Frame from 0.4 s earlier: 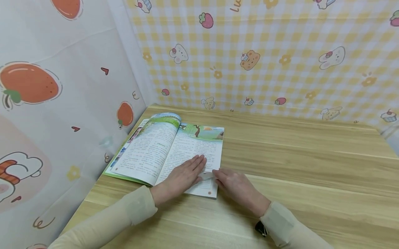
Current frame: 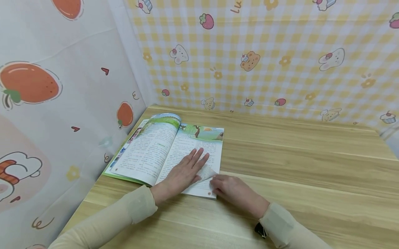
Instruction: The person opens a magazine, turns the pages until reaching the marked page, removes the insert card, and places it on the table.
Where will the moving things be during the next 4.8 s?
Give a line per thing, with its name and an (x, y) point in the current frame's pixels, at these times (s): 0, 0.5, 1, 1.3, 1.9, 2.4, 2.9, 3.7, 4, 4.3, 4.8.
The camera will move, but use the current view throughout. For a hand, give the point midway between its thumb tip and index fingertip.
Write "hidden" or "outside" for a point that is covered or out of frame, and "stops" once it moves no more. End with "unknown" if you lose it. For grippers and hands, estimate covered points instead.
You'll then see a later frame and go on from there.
left hand: (201, 168) (201, 175) (192, 169) (189, 169) (168, 160) (151, 154) stops
right hand: (212, 190) (212, 196) (212, 199) (212, 200) (212, 200) (211, 200) (212, 199) (213, 195) (213, 193) (212, 192) (212, 189)

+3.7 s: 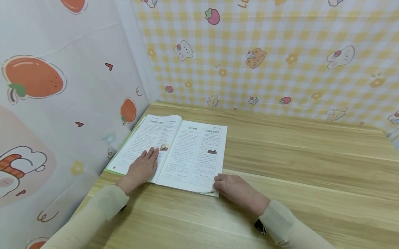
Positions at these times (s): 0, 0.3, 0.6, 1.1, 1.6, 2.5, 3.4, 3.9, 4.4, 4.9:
left hand: (154, 156) (154, 155) (153, 155) (153, 153) (182, 167) (198, 166) (197, 170) (186, 162) (179, 162) (166, 156)
right hand: (216, 193) (216, 192) (215, 191) (215, 187) (213, 183) (215, 181) (211, 193) stops

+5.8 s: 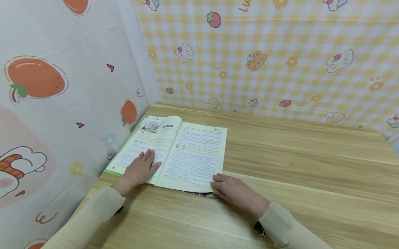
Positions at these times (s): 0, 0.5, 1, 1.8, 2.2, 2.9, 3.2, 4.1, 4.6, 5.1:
left hand: (153, 158) (153, 157) (159, 156) (198, 181) unknown

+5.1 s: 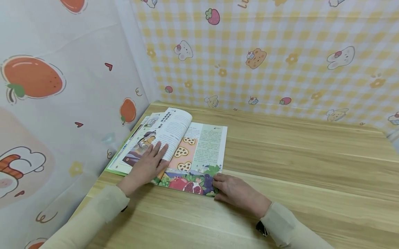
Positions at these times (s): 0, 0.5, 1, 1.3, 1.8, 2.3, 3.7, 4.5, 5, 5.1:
left hand: (163, 155) (153, 154) stops
right hand: (212, 192) (211, 192) (211, 193) (211, 194) (207, 186) (193, 164) (188, 161) (189, 158) (188, 154) (190, 154)

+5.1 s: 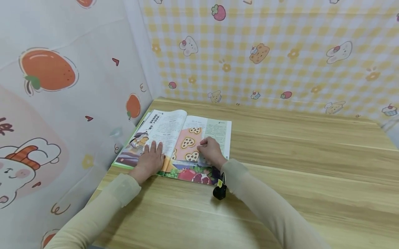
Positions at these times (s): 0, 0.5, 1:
pink patterned insert card: (188, 144) (225, 136) hidden
right hand: (197, 147) (235, 140) unknown

